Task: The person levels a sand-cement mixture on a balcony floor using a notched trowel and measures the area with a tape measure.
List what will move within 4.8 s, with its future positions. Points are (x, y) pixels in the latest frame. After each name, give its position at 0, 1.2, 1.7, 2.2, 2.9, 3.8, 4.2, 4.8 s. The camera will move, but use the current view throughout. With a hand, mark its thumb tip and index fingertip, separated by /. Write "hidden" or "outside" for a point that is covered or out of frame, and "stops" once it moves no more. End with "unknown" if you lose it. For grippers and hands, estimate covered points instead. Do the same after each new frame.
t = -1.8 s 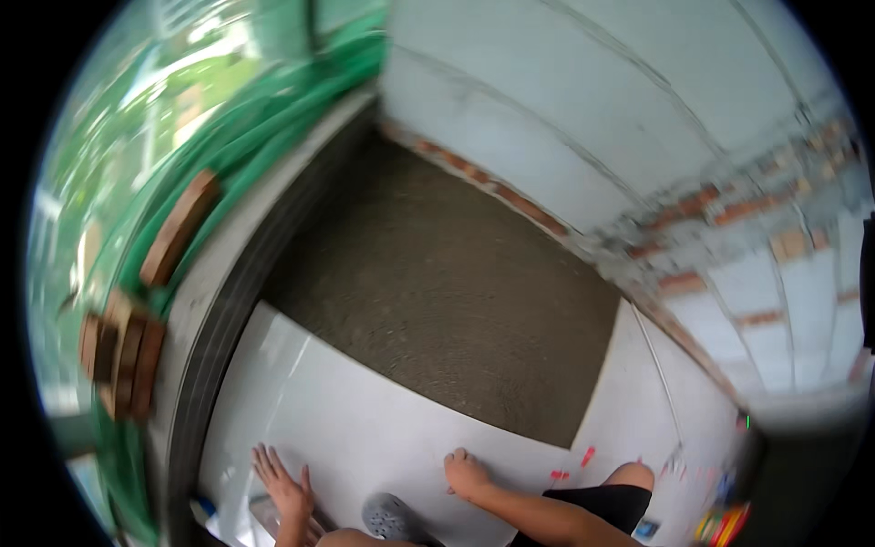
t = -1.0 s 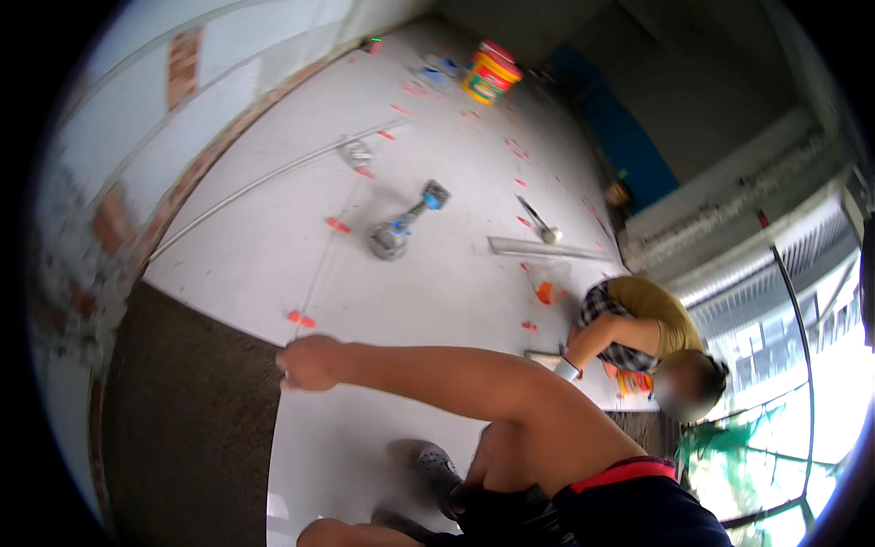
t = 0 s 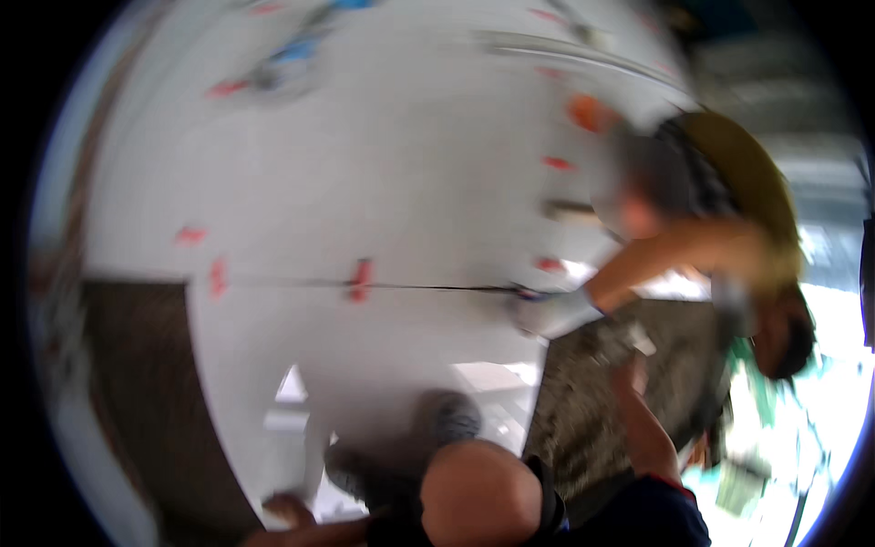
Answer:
notched steel trowel with pale handle: (622, 342) (661, 430) (534, 368) (100, 293) (157, 379) (143, 442) (165, 475) (178, 498)
left hand: (289, 473)/(272, 462) (302, 493)/(289, 495) (315, 511)/(304, 527) (317, 519)/(305, 532) (318, 518)/(307, 529) (298, 518)/(297, 534) (301, 518)/(301, 534) unknown
right hand: (615, 362)/(626, 354) (641, 440)/(647, 436) (574, 431)/(581, 409) (109, 306)/(114, 298) (164, 390)/(165, 386) (137, 449)/(137, 446) (174, 482)/(168, 475) (187, 506)/(183, 501)

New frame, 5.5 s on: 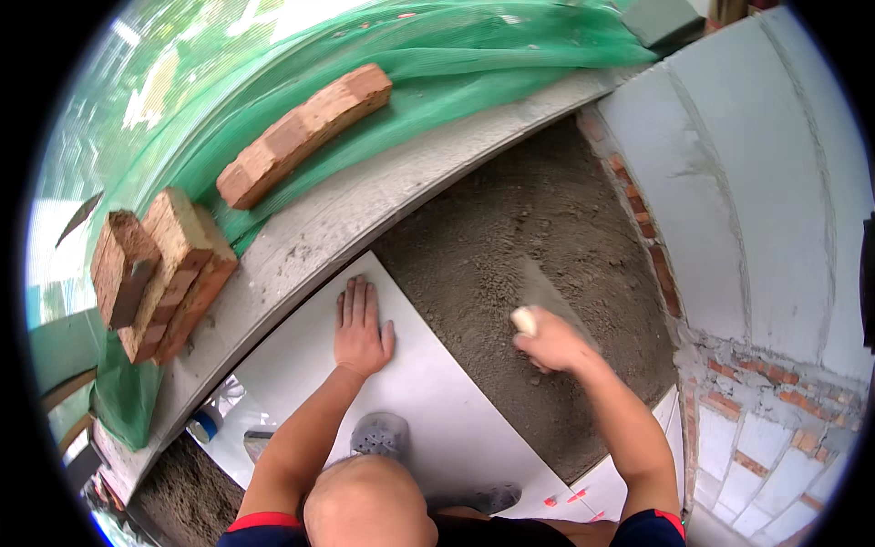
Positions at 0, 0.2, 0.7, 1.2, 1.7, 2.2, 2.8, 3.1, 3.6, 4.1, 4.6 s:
notched steel trowel with pale handle: (550, 309) (570, 273) (526, 317) (530, 357) (526, 329) (448, 323) (522, 416) (512, 368) (578, 463) (595, 465) (534, 438)
right hand: (520, 340)/(527, 324) (546, 318)/(552, 302) (511, 368)/(518, 341) (517, 400)/(524, 382) (551, 339)/(569, 328) (455, 302)/(481, 313) (529, 404)/(548, 415) (524, 353)/(543, 372) (580, 447)/(597, 453) (598, 449)/(613, 453) (545, 438)/(560, 443)

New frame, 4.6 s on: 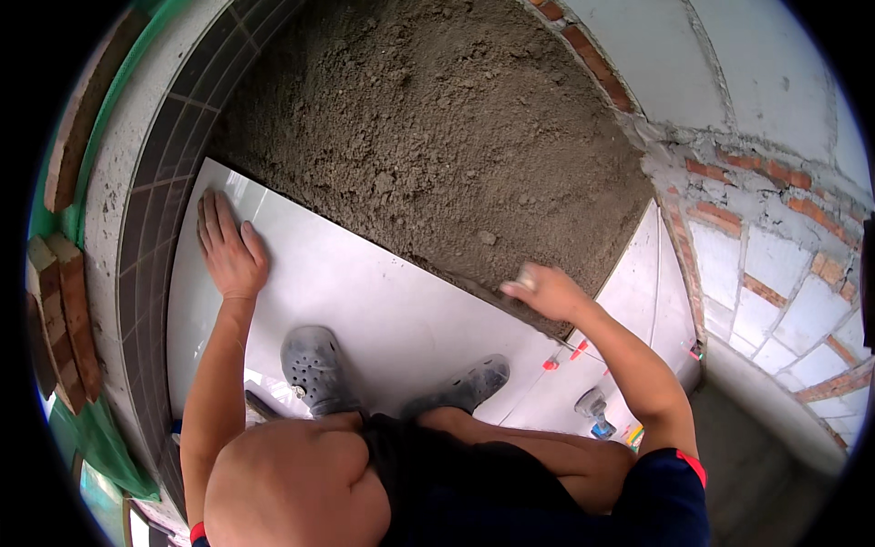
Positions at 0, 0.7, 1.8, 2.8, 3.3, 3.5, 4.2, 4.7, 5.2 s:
notched steel trowel with pale handle: (495, 297) (581, 290) (637, 282) (626, 247) (604, 233) (640, 227) (542, 204) (515, 238) (547, 304)
left hand: (244, 223)/(218, 192) (248, 221)/(224, 192) outside outside outside outside unknown
right hand: (507, 293)/(531, 294) (591, 281)/(604, 290) (613, 287)/(619, 287) (605, 237)/(613, 245) (579, 244)/(580, 240) (623, 214)/(622, 216) (518, 183)/(520, 187) (495, 209)/(490, 212) (546, 285)/(545, 289)

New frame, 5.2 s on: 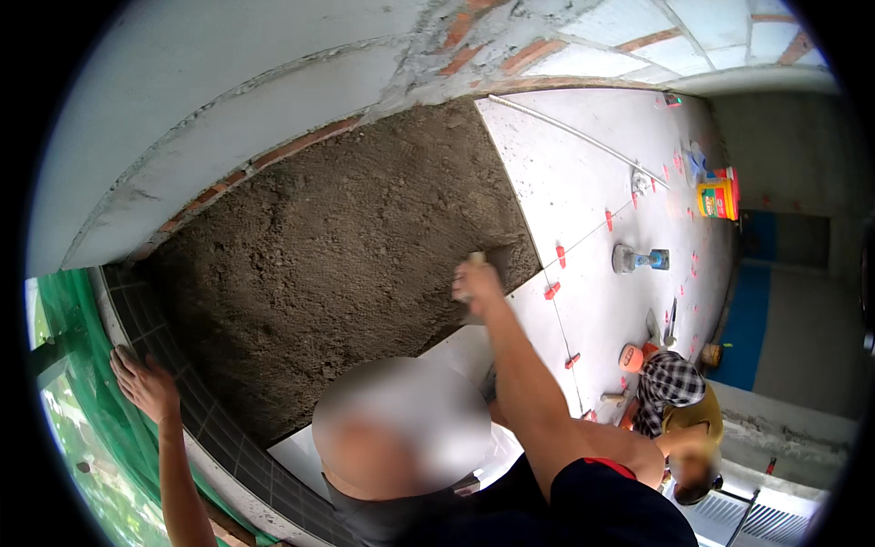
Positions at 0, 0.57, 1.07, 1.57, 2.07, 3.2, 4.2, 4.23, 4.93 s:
notched steel trowel with pale handle: (481, 280) (485, 313) (499, 311) (445, 291) (350, 286) (362, 288) (336, 291) (338, 290) (375, 499)
left hand: (140, 355)/(114, 347) (135, 359)/(111, 351) (133, 368)/(109, 360) (144, 370)/(113, 358) (146, 369)/(112, 360) (147, 364)/(110, 349) (451, 498)/(440, 517) (451, 497)/(443, 517) (452, 485)/(435, 506)
right hand: (466, 271)/(468, 274) (459, 309)/(462, 315) (482, 303)/(485, 306) (425, 315)/(432, 309) (348, 330)/(348, 314) (344, 298)/(358, 295) (356, 287)/(364, 281) (358, 286)/(365, 280) (386, 491)/(386, 484)

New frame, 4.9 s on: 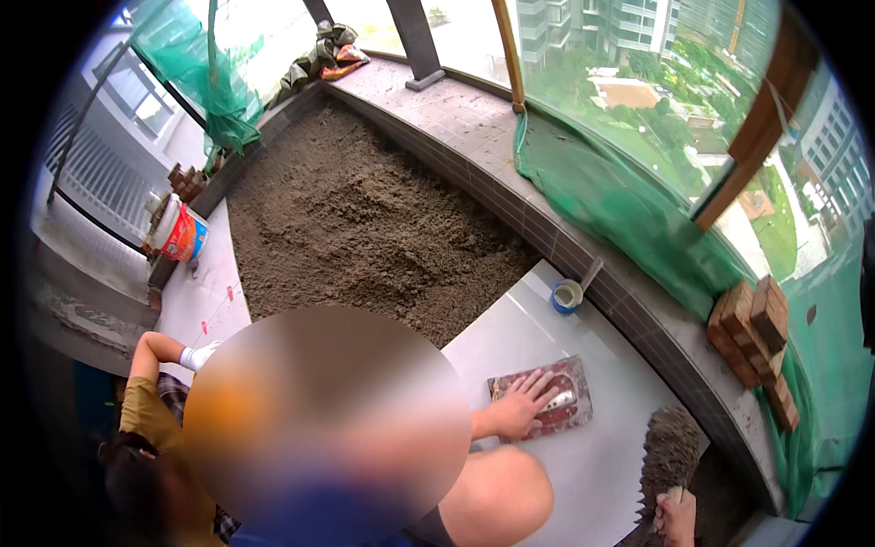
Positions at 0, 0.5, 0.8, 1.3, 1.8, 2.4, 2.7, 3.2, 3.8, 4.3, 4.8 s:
notched steel trowel with pale handle: (669, 472) (486, 271) (645, 401) outside outside outside (696, 535) (496, 282) (692, 506) outside outside
left hand: (537, 426)/(557, 387) (543, 429)/(565, 396) (551, 423)/(570, 391) (555, 400)/(574, 369) (556, 390)/(567, 359) (556, 399)/(570, 369) (567, 414)/(570, 379) (573, 463)/(595, 440) (575, 418)/(595, 404) (557, 351)/(576, 343) (726, 445)/(732, 452)
right hand: (665, 496)/(666, 509) (485, 281)/(511, 302) (650, 420)/(659, 429) outside (644, 538)/(642, 542) outside outside (523, 321)/(544, 325) (691, 527)/(689, 534) outside outside

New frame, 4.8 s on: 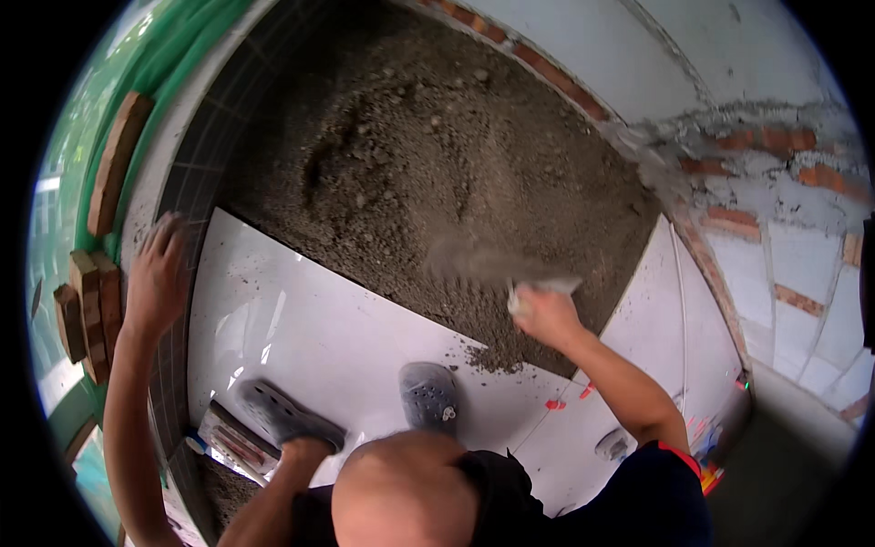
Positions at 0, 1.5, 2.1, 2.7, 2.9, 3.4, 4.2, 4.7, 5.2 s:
notched steel trowel with pale handle: (503, 269) (586, 356) (576, 246) (598, 199) (560, 172) (542, 206) (351, 244) (430, 101) (580, 197)
left hand: (175, 264)/(183, 231) (154, 140)/(146, 111) (176, 140)/(161, 108) (186, 140)/(169, 103) (188, 140)/(169, 102) (191, 142)/(170, 107) (195, 129)/(176, 96) (194, 139)/(175, 102) (189, 136)/(177, 101)
right hand: (518, 315)/(525, 298) (588, 368)/(584, 377) (587, 255)/(586, 261) (573, 233)/(575, 238) (522, 191)/(538, 186) (511, 254)/(522, 236) (364, 304)/(372, 276) (401, 121)/(426, 116) (570, 186)/(565, 196)

